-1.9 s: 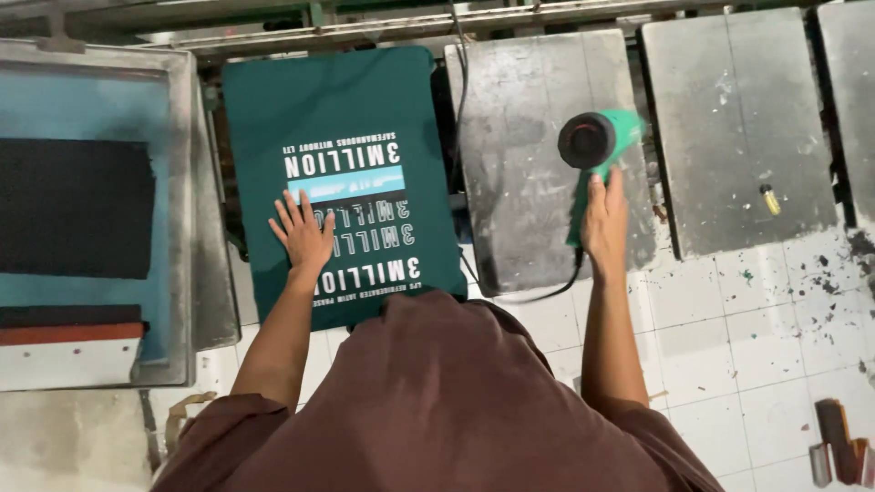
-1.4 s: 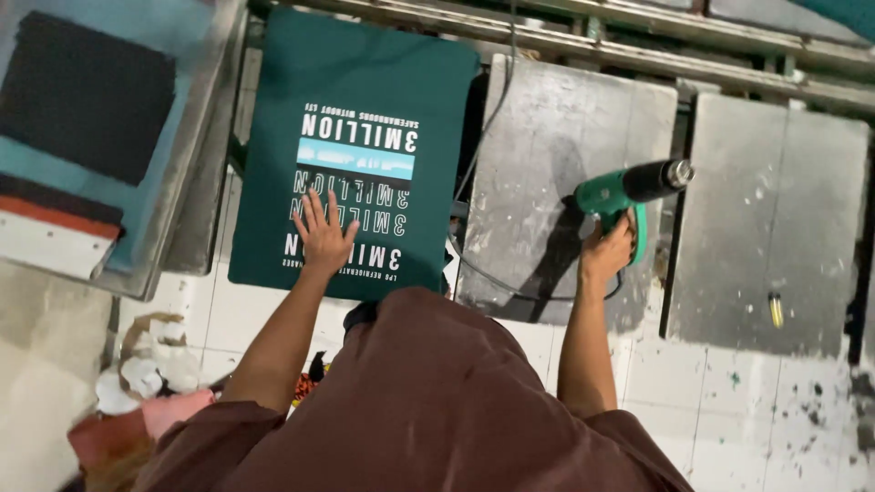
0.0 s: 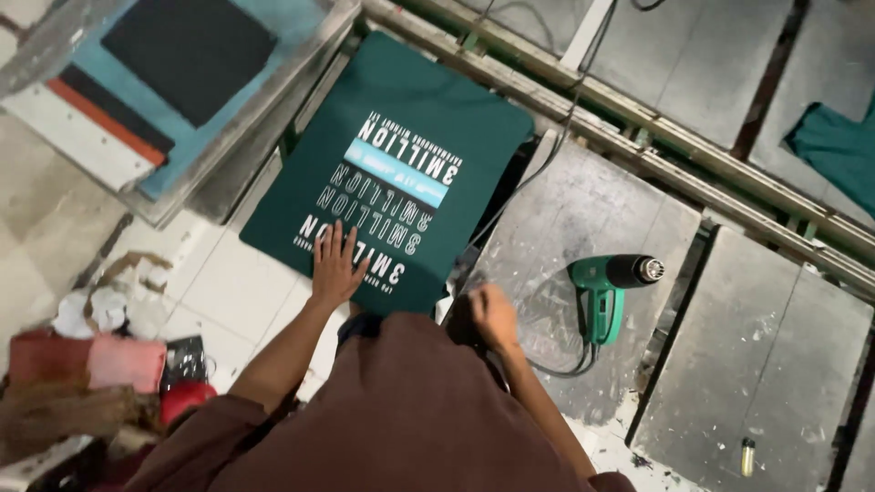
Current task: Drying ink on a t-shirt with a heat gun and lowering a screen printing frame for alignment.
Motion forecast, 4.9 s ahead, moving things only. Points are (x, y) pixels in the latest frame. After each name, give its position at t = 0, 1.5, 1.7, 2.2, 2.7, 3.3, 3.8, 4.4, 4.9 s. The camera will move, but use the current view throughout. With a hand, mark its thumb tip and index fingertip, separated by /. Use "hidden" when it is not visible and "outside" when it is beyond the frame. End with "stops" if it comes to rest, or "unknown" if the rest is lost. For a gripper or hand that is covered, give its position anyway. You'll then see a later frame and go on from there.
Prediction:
left hand: (369, 258)/(355, 228) (359, 257)/(336, 229) (361, 254)/(339, 222) (363, 241)/(356, 209) (355, 215)/(361, 184) (357, 201)/(370, 169) (367, 157)/(369, 118) (360, 179)/(363, 140) (339, 203)/(339, 164)
right hand: (470, 294)/(475, 294) (528, 335)/(534, 314) (516, 326)/(516, 313) (385, 280)/(390, 246) (377, 231)/(403, 204) (360, 191)/(390, 170) (410, 171)/(439, 154) (358, 182)/(385, 161) (379, 225)/(413, 212)

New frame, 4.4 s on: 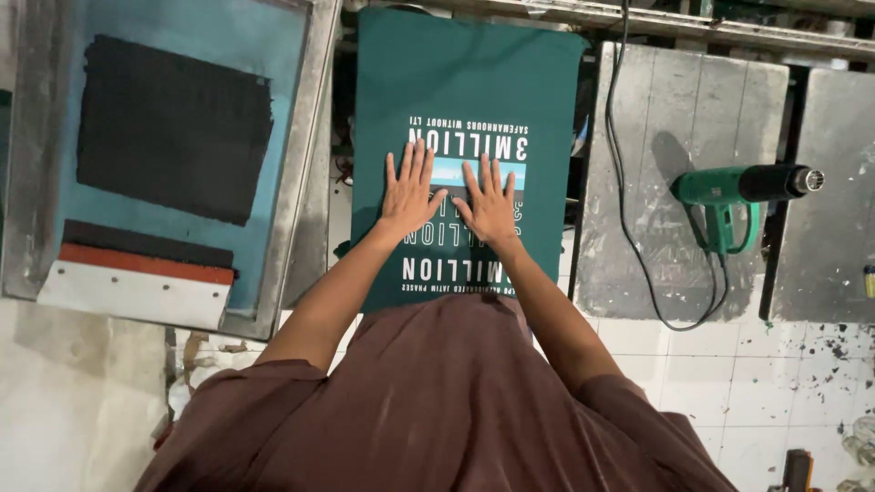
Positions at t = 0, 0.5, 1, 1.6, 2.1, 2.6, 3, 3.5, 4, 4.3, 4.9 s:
left hand: (447, 193)/(432, 150) (437, 227)/(418, 187) (437, 234)/(425, 195) (431, 272)/(419, 233) (429, 325)/(417, 287) (424, 328)/(410, 287) (423, 320)/(411, 290) (415, 252)/(401, 210) (413, 246)/(401, 206) (397, 206)/(391, 173) (392, 201)/(391, 168)
right hand: (449, 199)/(463, 161) (490, 232)/(517, 202) (447, 241)/(467, 203) (488, 280)/(513, 246) (482, 322)/(513, 290) (458, 331)/(482, 297) (488, 304)/(517, 275) (458, 197)/(493, 159) (433, 224)/(451, 185) (434, 217)/(453, 180) (435, 215)/(451, 178)

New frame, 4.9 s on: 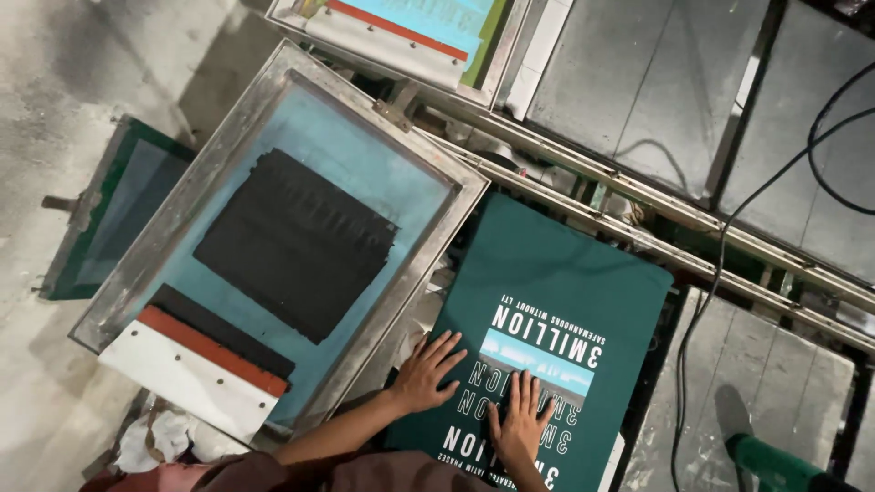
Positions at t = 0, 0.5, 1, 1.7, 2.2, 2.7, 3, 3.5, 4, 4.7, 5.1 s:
metal screen printing frame with blue mesh: (287, 254) (287, 254) (295, 256) (296, 244) (319, 233) (405, 264) (494, 301) (520, 344) (519, 355) (320, 385) (276, 430)
squeegee with metal handle and orange blade: (194, 372) (194, 372) (214, 374) (199, 383) (212, 376) (320, 396) (428, 439) (471, 491) outside outside outside
left hand: (458, 381)/(468, 351) (315, 273)/(318, 273) (156, 240)/(131, 250) (132, 235)/(124, 259) (130, 214)/(129, 235) (240, 257)/(243, 250) (345, 312)/(354, 309) (386, 393)/(382, 392) (393, 403)/(386, 399) outside outside
right hand: (489, 402)/(516, 373) (413, 366)/(409, 360) (368, 352)/(372, 353) (384, 379)/(390, 362) (422, 374)/(431, 345) (513, 380)/(508, 367) (612, 393)/(600, 382) (633, 425)/(619, 419) (633, 437)/(621, 427) (472, 420)/(463, 405) (434, 435)/(423, 416)

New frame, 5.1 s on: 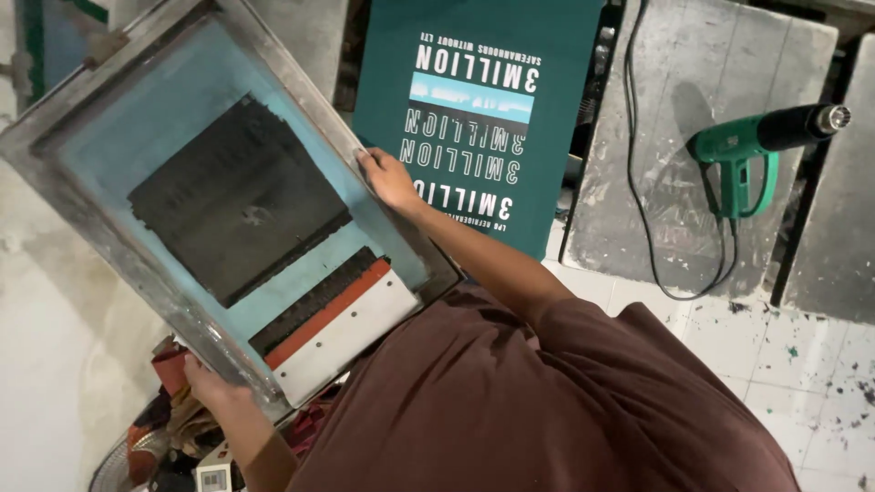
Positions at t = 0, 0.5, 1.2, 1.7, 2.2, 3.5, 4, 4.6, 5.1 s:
metal screen printing frame with blue mesh: (235, 205) (374, 148) (469, 130) (463, 130) (467, 114) (464, 121) (467, 112) stops
squeegee with metal handle and orange blade: (342, 332) (396, 290) (443, 258) (436, 262) (441, 246) (436, 246) (434, 239) (442, 233) (453, 227)
left hand: (185, 356)/(204, 343) (256, 231)/(270, 236) (341, 161)/(332, 176) (349, 169)/(336, 174) (339, 175)/(340, 177) (339, 167)/(335, 189) (345, 162)/(340, 175) (404, 254)/(408, 225) (404, 241)/(405, 215)
right hand: (360, 151)/(359, 155) (506, 145)/(499, 148) (593, 157)/(581, 163) (583, 164)/(575, 170) (581, 169)/(572, 178) (576, 173)/(576, 167) (465, 267)/(466, 241) (469, 260)/(471, 236) (570, 69)/(607, 71)

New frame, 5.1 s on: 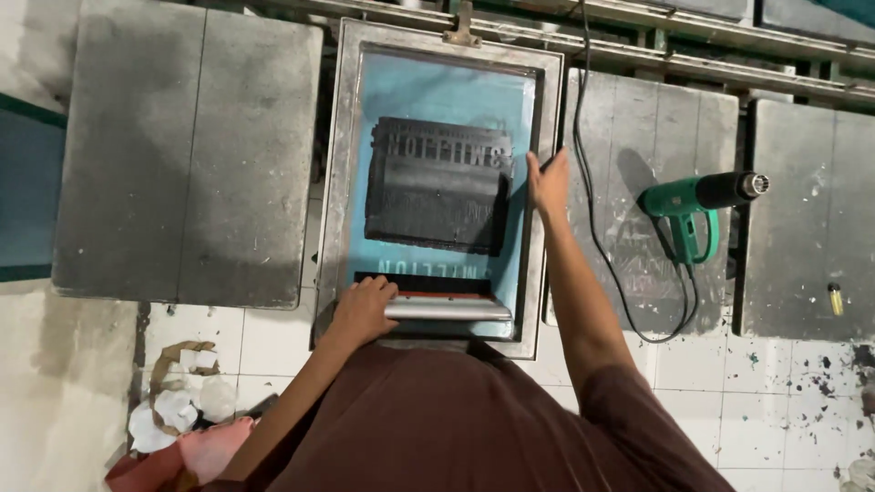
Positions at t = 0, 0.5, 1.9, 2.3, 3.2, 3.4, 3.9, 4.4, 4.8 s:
squeegee with metal handle and orange blade: (440, 306) (438, 301) (426, 305) (429, 298) (430, 311) (430, 312) (426, 308) (431, 288) (427, 315)
left hand: (393, 326)/(392, 300) (394, 317)/(388, 291) (357, 303)/(363, 296) (361, 296)/(367, 290) (361, 307)/(368, 299) (360, 303)/(366, 299) (364, 290)/(366, 294) (367, 289)/(369, 277) (360, 305)/(365, 303)
right hand: (529, 152)/(561, 150) (507, 197)/(524, 177) (495, 325)/(487, 303) (494, 318)/(487, 297) (496, 326)/(486, 308) (496, 330)/(487, 308) (496, 323)/(484, 303) (498, 305)/(488, 286) (494, 333)/(484, 310)

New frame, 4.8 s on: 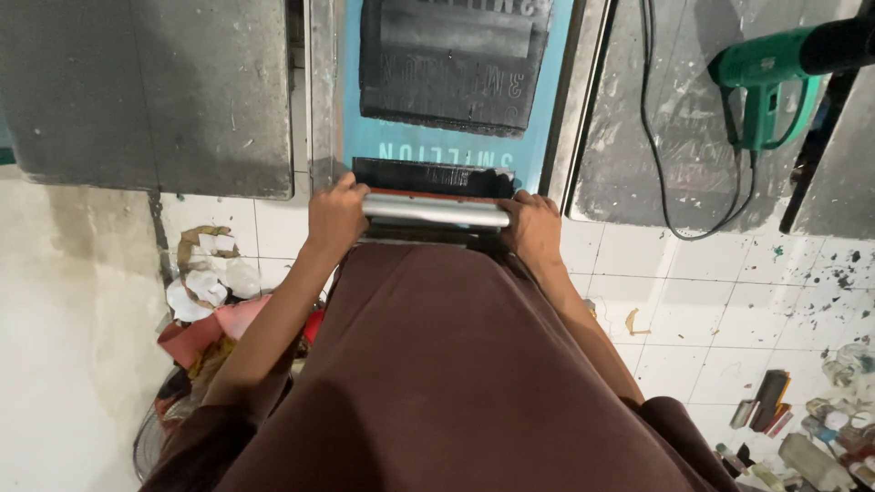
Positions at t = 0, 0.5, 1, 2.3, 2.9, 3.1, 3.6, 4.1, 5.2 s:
squeegee with metal handle and orange blade: (435, 210) (438, 176) (435, 204) (439, 187) (436, 202) (438, 197) (437, 186) stops
left hand: (359, 199)/(365, 196) (366, 181)/(369, 165) (358, 196)/(365, 195) (362, 182)/(371, 176) (363, 200)/(368, 188) (361, 197)/(368, 184) (364, 185)/(368, 171) stops
right hand: (509, 230)/(500, 205) (517, 199)/(505, 178) (508, 224)/(501, 203) (516, 211)/(506, 188) (508, 220)/(502, 196) (513, 219)/(505, 197) (510, 211)/(503, 186) (513, 213)/(506, 189) (511, 205)/(502, 181)

